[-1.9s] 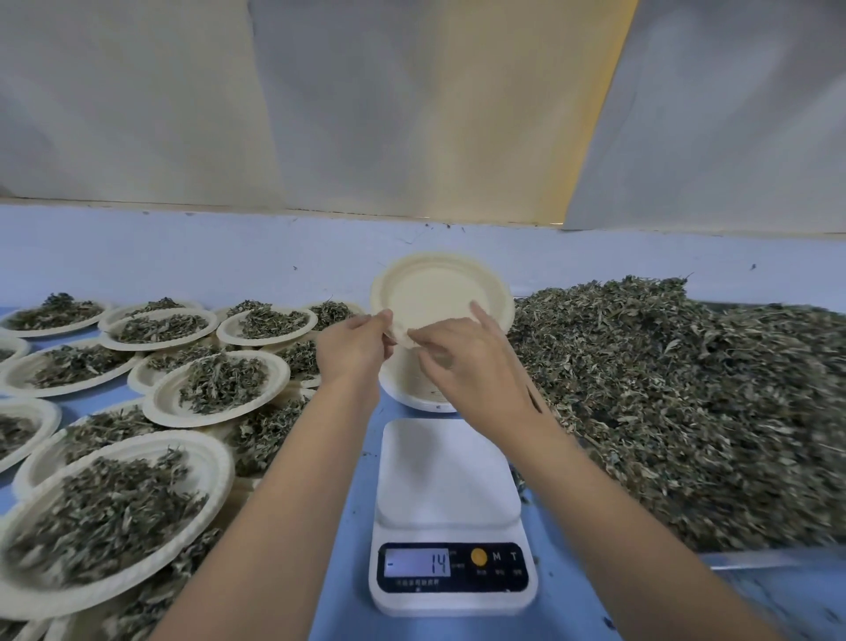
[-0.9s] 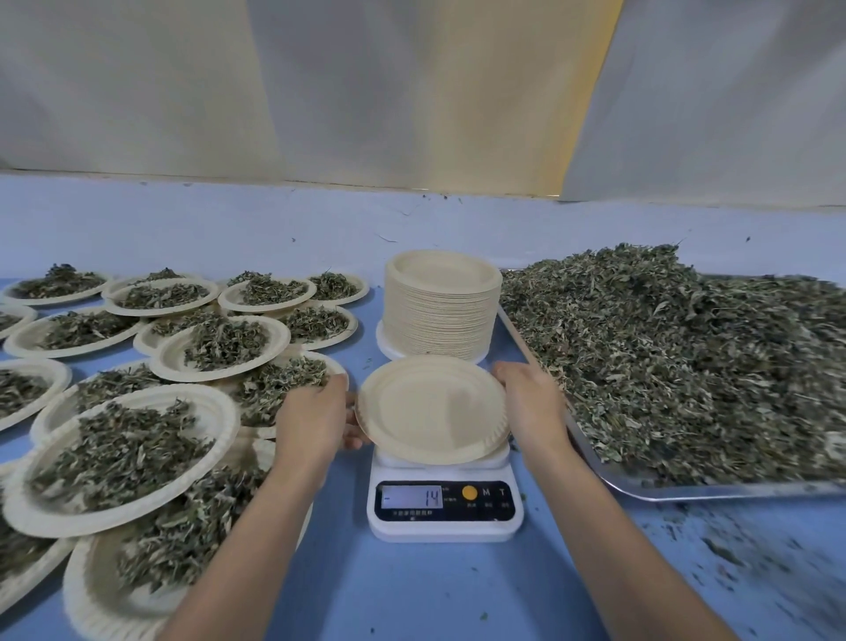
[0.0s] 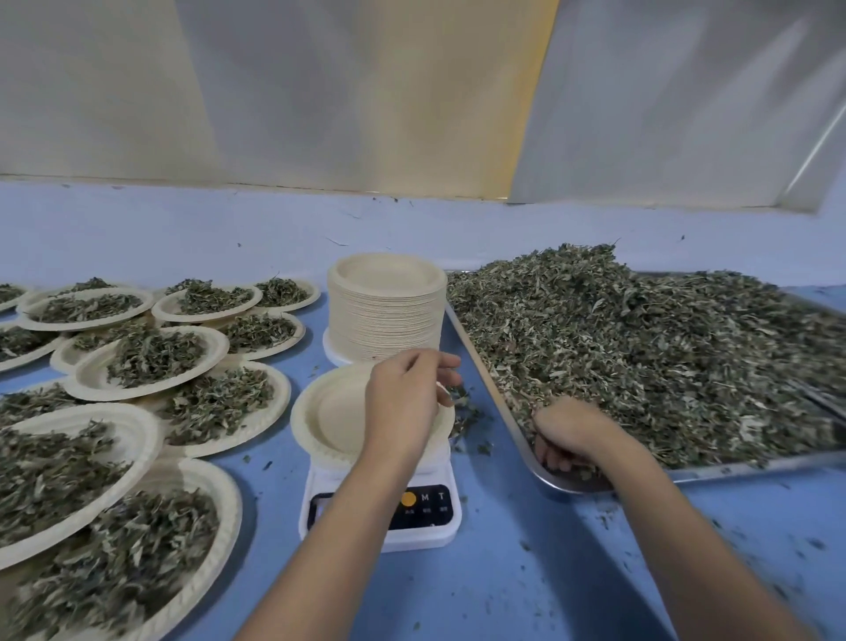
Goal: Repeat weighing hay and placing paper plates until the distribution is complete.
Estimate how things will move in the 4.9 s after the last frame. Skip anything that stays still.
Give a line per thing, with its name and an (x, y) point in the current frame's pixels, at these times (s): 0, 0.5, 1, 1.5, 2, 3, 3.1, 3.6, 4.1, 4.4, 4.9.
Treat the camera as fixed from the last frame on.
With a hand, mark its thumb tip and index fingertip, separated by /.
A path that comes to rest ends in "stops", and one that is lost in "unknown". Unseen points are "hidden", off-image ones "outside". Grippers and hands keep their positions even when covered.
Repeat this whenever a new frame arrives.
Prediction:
handful of dried hay: hidden hidden (512, 375) (529, 369) (386, 382) (367, 420) stops
handful of dried hay: hidden hidden hidden hidden hidden hidden hidden hidden (514, 377) (528, 368) (538, 363)
left hand: (432, 355)/(461, 363) (428, 346)/(458, 354) (409, 335)/(440, 344) (388, 332)/(420, 333) (329, 315)/(363, 311) (418, 336)/(449, 343) (419, 339)/(451, 346) (413, 340)/(445, 348) (391, 334)/(420, 338) (394, 338)/(424, 341) (391, 341)/(421, 343)
right hand: (543, 427)/(540, 468) (508, 364)/(508, 343) (508, 383)/(503, 392) (521, 330)/(521, 327) (371, 351)/(367, 340) (532, 388)/(553, 355) (525, 390)/(563, 367) (496, 367)/(506, 338) (530, 384)/(509, 380) (538, 360)/(528, 345) (538, 347)/(545, 331)

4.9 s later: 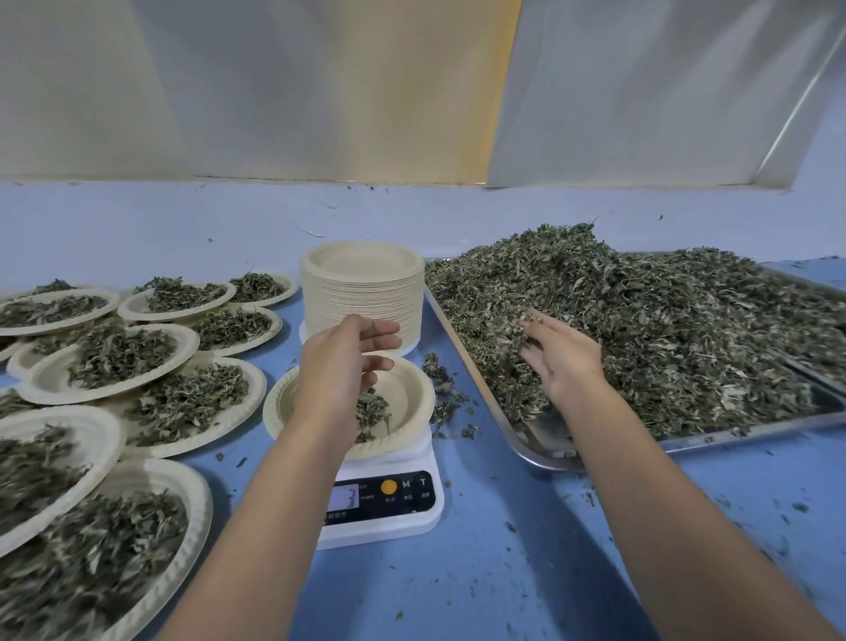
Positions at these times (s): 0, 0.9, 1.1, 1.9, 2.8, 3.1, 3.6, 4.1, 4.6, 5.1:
handful of dried hay: (520, 344) (355, 362) (351, 358) (350, 385) hidden hidden hidden hidden hidden hidden
handful of dried hay: hidden hidden hidden hidden hidden hidden (500, 372) (459, 319) (357, 341) (345, 347)
left hand: (364, 325)/(396, 326) (260, 302)/(301, 295) (258, 303)/(299, 295) (268, 306)/(306, 301) (340, 316)/(379, 318) (366, 319)/(403, 319) (355, 327)/(389, 327) (321, 317)/(357, 318) (273, 313)/(311, 310) (272, 315)/(309, 309)
right hand: (519, 328)/(525, 311) (360, 350)/(344, 330) (340, 338)/(340, 326) (341, 325)/(343, 330) (476, 342)/(462, 332) (485, 373)/(483, 378) (523, 370)/(504, 373) (455, 298)/(454, 288) (355, 337)/(347, 314) (331, 322)/(340, 312)

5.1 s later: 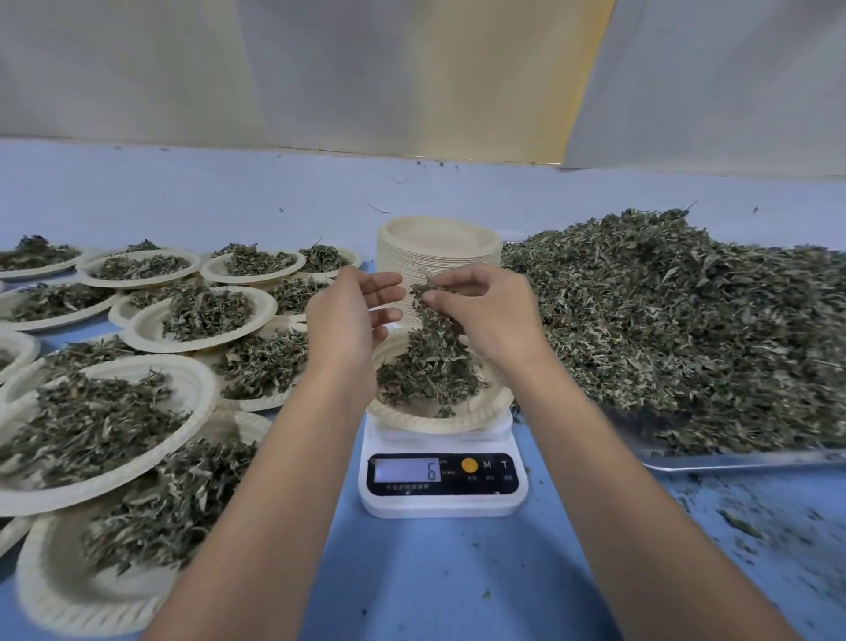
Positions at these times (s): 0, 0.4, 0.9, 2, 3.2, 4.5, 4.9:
handful of dried hay: (431, 320) (427, 311) (425, 302) (441, 298) (429, 349) hidden hidden
left hand: (363, 281)/(401, 277) (359, 279)/(395, 277) (359, 282)/(395, 280) (361, 283)/(397, 282) (364, 281)/(403, 280) (429, 280)/(466, 283) (328, 308)/(342, 288)
right hand: (418, 294)/(429, 283) (424, 310)/(429, 280) (431, 297)/(433, 279) (441, 287)/(443, 269) (443, 285)/(449, 267) (533, 303)/(517, 290) (507, 315)/(490, 306)

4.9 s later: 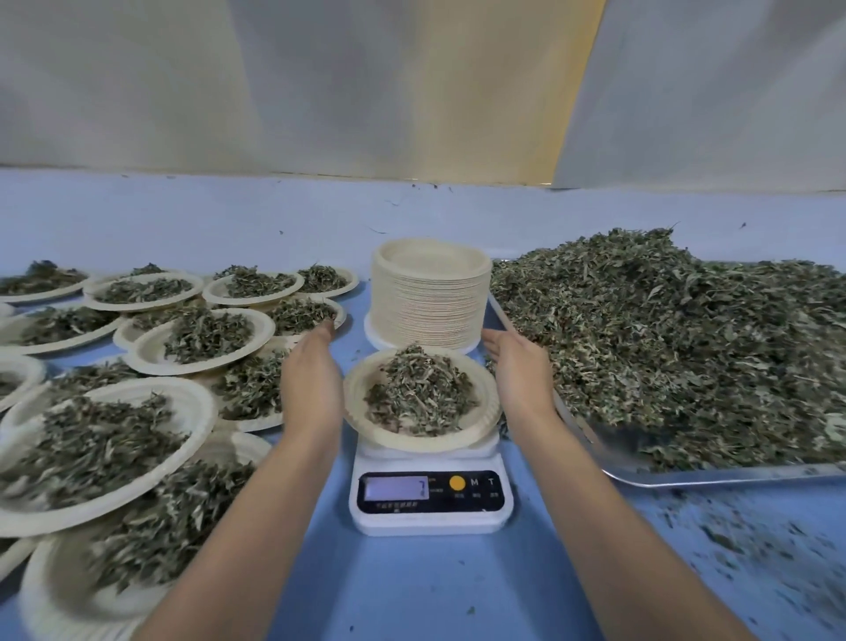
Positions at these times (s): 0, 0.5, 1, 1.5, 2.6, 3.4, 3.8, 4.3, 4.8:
beige paper plate: (423, 398) (425, 396) (333, 343) (175, 295) (69, 344) stops
beige paper plate: (431, 260) (431, 260) (431, 260) (431, 260) (431, 260) (431, 260) (431, 260) (429, 255) (399, 239)
left hand: (321, 331)/(335, 311) (347, 358)/(345, 351) (263, 351)/(255, 313) (89, 292)/(95, 299) (27, 375)/(17, 385) (230, 302)/(234, 304) (347, 285)/(353, 284) (358, 289)/(366, 285) (338, 248)/(343, 272)
right hand: (495, 335)/(479, 326) (484, 340)/(471, 330) (404, 309)/(396, 310) (232, 296)/(225, 295) (213, 313)/(187, 302) (351, 278)/(336, 279) (415, 267)/(410, 264) (428, 274)/(410, 259) (385, 301)/(376, 282)

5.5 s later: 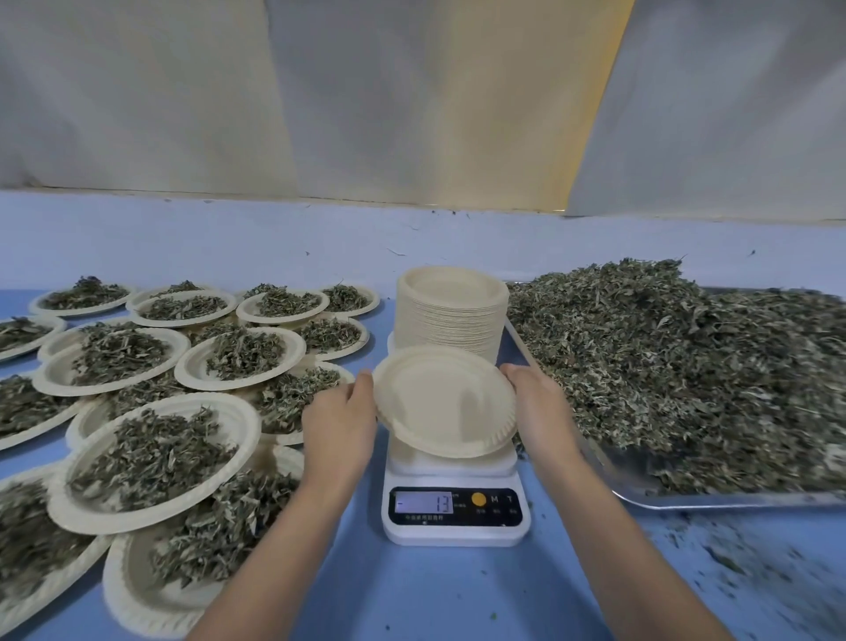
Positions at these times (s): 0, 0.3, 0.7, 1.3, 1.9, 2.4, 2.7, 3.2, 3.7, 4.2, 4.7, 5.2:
beige paper plate: (444, 400) (442, 416) stops
handful of dried hay: hidden hidden hidden hidden (571, 391) (590, 371) (540, 335) (449, 382) (443, 366) (449, 347) (453, 365) (445, 404)
left hand: (363, 369)/(365, 429) (357, 398)/(368, 439) (372, 375)/(386, 380) (487, 376)/(509, 367) (456, 363)/(483, 354) (438, 360)/(465, 349) (413, 351)/(441, 339) (390, 336)/(413, 325) stops
right hand: (508, 365)/(493, 378) (504, 379)/(500, 400) (542, 358)/(533, 348) (556, 387)/(567, 355) (587, 393)/(572, 399) (602, 346)/(611, 341) (547, 312)/(553, 303) (444, 352)/(439, 347) (449, 337)/(451, 331) (458, 326)/(459, 310) (451, 334)/(444, 334) (452, 333)/(441, 326)

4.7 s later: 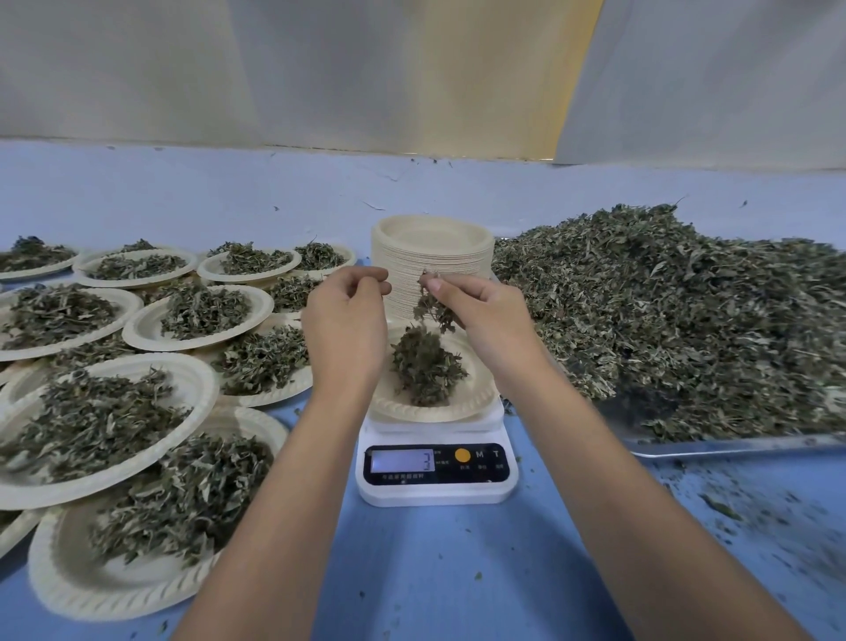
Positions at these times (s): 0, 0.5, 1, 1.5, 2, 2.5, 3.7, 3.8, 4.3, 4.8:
handful of dried hay: (434, 315) (426, 358) (430, 365) stops
handful of dried hay: hidden hidden hidden hidden hidden hidden hidden (551, 332) (568, 336) (488, 259)
left hand: (362, 283)/(389, 268) (359, 283)/(385, 268) (378, 286)/(405, 273) (408, 306)/(441, 295) (412, 307)/(444, 296) (415, 307)/(447, 298) (411, 299)/(442, 290) (409, 300)/(440, 290) (404, 298)/(433, 288) (369, 277)/(399, 267)
right hand: (430, 278)/(422, 279) (431, 276)/(419, 269) (448, 274)/(440, 269) (548, 343)/(553, 324) (587, 328)/(578, 324) (557, 341)/(553, 366) (559, 349)/(543, 354) (568, 346)/(551, 354) (571, 320)/(570, 310) (499, 253)/(506, 238)

